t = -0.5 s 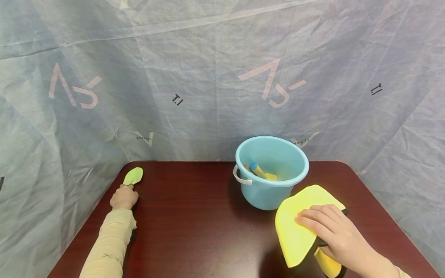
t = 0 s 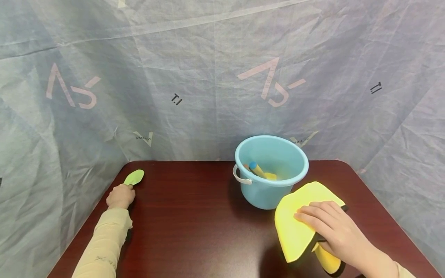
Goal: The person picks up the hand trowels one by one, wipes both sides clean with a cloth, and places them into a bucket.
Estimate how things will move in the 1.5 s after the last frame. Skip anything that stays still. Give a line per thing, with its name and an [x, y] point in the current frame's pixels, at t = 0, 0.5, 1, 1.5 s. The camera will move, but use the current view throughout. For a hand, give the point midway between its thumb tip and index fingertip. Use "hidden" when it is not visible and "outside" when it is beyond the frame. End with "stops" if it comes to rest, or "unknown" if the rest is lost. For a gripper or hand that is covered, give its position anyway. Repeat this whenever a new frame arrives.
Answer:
light green hand trowel with wooden handle: [129, 184] [134, 179] [148, 178] [168, 179]
yellow cloth with dark trim: [309, 223] [309, 217] [309, 212] [309, 205]
left hand: [129, 190] [136, 187] [142, 188] [158, 189]
right hand: [311, 220] [309, 213] [311, 209] [309, 202]

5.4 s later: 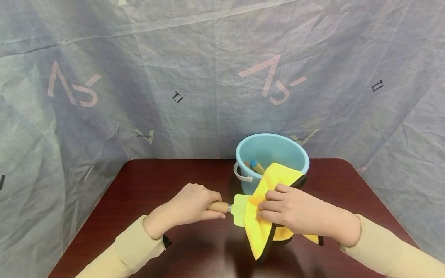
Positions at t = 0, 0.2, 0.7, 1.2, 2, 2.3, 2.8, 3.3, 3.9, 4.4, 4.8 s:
light green hand trowel with wooden handle: [233, 209] [229, 208] [225, 205] [219, 205] [215, 205] [222, 206] [229, 208] [230, 208] [232, 210] [230, 207] [227, 206]
yellow cloth with dark trim: [274, 208] [277, 208] [287, 208] [296, 208] [303, 201] [294, 199] [272, 200] [262, 207] [262, 210] [269, 208] [278, 207]
left hand: [221, 214] [218, 213] [213, 213] [207, 212] [203, 213] [209, 213] [217, 214] [220, 215] [221, 216] [218, 213] [216, 212]
right hand: [264, 216] [268, 214] [278, 213] [286, 212] [296, 204] [286, 199] [262, 202] [253, 210] [252, 222] [260, 216] [268, 213]

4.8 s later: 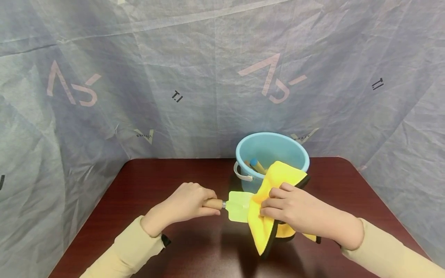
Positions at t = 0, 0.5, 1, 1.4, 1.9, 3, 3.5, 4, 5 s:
light green hand trowel with wooden handle: [227, 205] [224, 205] [222, 204] [218, 202] [224, 206] [227, 205] [228, 207] [229, 208] [225, 207]
yellow cloth with dark trim: [278, 206] [289, 207] [297, 207] [309, 204] [303, 193] [259, 199] [258, 206] [259, 206] [267, 206]
left hand: [216, 211] [213, 212] [211, 212] [207, 210] [212, 214] [222, 211] [223, 214] [222, 214] [213, 213]
right hand: [268, 213] [279, 212] [288, 213] [299, 208] [297, 196] [250, 205] [248, 218] [249, 220] [258, 212]

